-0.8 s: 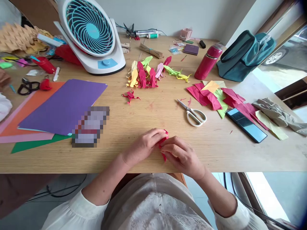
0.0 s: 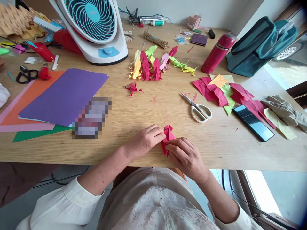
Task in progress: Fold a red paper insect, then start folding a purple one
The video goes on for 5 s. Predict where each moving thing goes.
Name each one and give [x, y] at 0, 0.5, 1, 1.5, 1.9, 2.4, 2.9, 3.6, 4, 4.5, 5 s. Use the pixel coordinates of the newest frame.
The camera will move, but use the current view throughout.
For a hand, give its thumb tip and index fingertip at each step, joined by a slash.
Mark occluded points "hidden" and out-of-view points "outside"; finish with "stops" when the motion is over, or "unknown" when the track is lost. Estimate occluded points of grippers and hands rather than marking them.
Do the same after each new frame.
partly folded red paper insect: [167, 138] [168, 138] [167, 138] [175, 142] [174, 122] [173, 123] [176, 120] [175, 119] [177, 118] [173, 121] [169, 122]
left hand: [163, 137]/[166, 140] [161, 137]/[163, 139] [160, 136]/[162, 137] [171, 137]/[172, 136] [170, 118]/[173, 114] [172, 120]/[173, 121] [169, 119]/[171, 117] [168, 115]/[169, 116] [169, 114]/[172, 112] [167, 112]/[168, 113] [166, 112]/[167, 114]
right hand: [171, 150]/[165, 150] [170, 151]/[165, 153] [168, 153]/[163, 153] [185, 141]/[180, 137] [179, 117]/[178, 120] [176, 117]/[176, 120] [182, 112]/[182, 117] [181, 115]/[180, 117] [183, 112]/[183, 115] [177, 116]/[174, 117] [176, 124]/[170, 115]

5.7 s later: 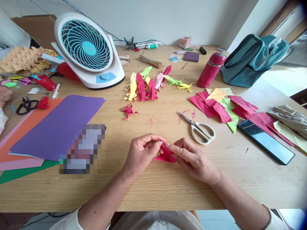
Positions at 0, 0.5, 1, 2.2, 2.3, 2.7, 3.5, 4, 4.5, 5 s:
partly folded red paper insect: [166, 154] [166, 154] [166, 153] [170, 153] [170, 154] [170, 154] [172, 155] [172, 154] [171, 147] [162, 171]
left hand: [164, 143]/[166, 144] [162, 141]/[165, 144] [163, 141]/[165, 143] [164, 146]/[167, 148] [165, 146]/[168, 149] [166, 146]/[171, 148] [166, 147]/[168, 150] [168, 147]/[168, 148] [161, 147]/[160, 147] [158, 170]/[155, 168]
right hand: [176, 156]/[166, 143] [176, 155]/[165, 143] [176, 154]/[165, 143] [175, 150]/[173, 149] [174, 150]/[173, 149] [172, 150]/[171, 150] [172, 149]/[170, 151] [173, 148]/[171, 150] [176, 146]/[172, 145] [162, 177]/[157, 167]

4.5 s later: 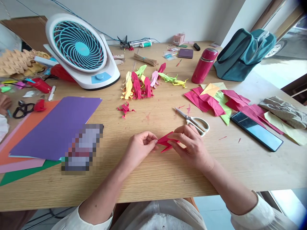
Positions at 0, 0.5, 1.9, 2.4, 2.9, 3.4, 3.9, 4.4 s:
partly folded red paper insect: [166, 141] [159, 164] [163, 156] [163, 157] stops
left hand: [158, 142]/[157, 142] [154, 163]/[152, 162] [158, 161]/[163, 162] [156, 159]/[163, 160] [158, 158]/[164, 158] [159, 158]/[164, 158] [164, 162]/[163, 157] [166, 163]/[163, 157]
right hand: [171, 140]/[167, 138] [159, 169]/[154, 160] [180, 174]/[170, 168] [178, 174]/[169, 172] [180, 178]/[165, 175] [176, 178]/[165, 174] [178, 180]/[171, 177] [181, 181]/[174, 177]

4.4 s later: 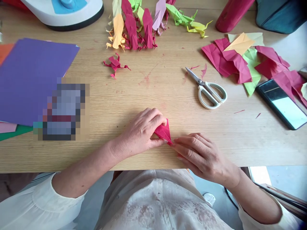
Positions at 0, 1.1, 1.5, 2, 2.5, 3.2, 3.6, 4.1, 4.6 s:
partly folded red paper insect: [164, 130] [162, 126] [162, 126] [161, 126] [161, 125] [161, 124] [161, 125] [162, 126] [159, 120]
left hand: [166, 136]/[163, 129] [149, 141]/[166, 139] [151, 145]/[167, 142] [147, 150]/[157, 133] [148, 152]/[157, 132] [160, 170]/[161, 136] [161, 174]/[163, 137] [158, 175]/[168, 143] [152, 117]/[149, 106]
right hand: [182, 154]/[174, 150] [183, 152]/[169, 144] [182, 153]/[168, 146] [178, 155]/[170, 153] [173, 158]/[166, 150] [171, 158]/[162, 151] [169, 168]/[164, 148] [168, 125]/[168, 121] [159, 117]/[166, 115]

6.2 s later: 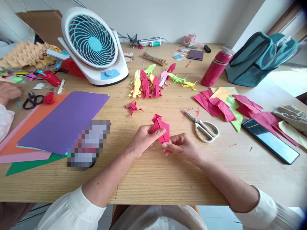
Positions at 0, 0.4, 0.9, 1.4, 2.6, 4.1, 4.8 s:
partly folded red paper insect: [161, 130] [158, 129] [156, 128] [158, 126] [157, 130] [155, 133] [159, 130]
left hand: [168, 129]/[161, 137] [167, 129]/[156, 135] [165, 127]/[155, 134] [168, 131]/[158, 137] [152, 119]/[143, 134] [156, 121]/[141, 133] [155, 121]/[144, 134]
right hand: [161, 147]/[165, 153] [165, 138]/[163, 154] [168, 133]/[164, 154] [160, 145]/[164, 153] [159, 148]/[164, 157] [156, 154]/[165, 162] [157, 150]/[167, 161]

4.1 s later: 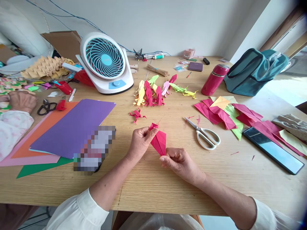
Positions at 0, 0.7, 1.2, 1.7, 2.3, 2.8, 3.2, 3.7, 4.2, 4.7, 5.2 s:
partly folded red paper insect: [159, 139] [162, 137] [165, 142] [171, 158] [171, 164] [171, 165] [171, 164] [170, 163] stops
left hand: [159, 128]/[145, 139] [159, 128]/[148, 141] [160, 131]/[150, 142] [163, 142]/[161, 148] [166, 162]/[170, 161] [167, 159]/[170, 160] [165, 157]/[167, 160] [164, 161]/[169, 155] [169, 161]/[170, 161] [168, 162]/[171, 159] [168, 162]/[171, 162]
right hand: [159, 159]/[167, 169] [161, 156]/[169, 167] [178, 145]/[175, 142] [178, 154]/[172, 152] [178, 164]/[174, 163] [178, 162]/[172, 162] [179, 157]/[178, 161] [178, 161]/[173, 159] [179, 157]/[177, 159] [176, 155]/[176, 155] [175, 154]/[173, 152]

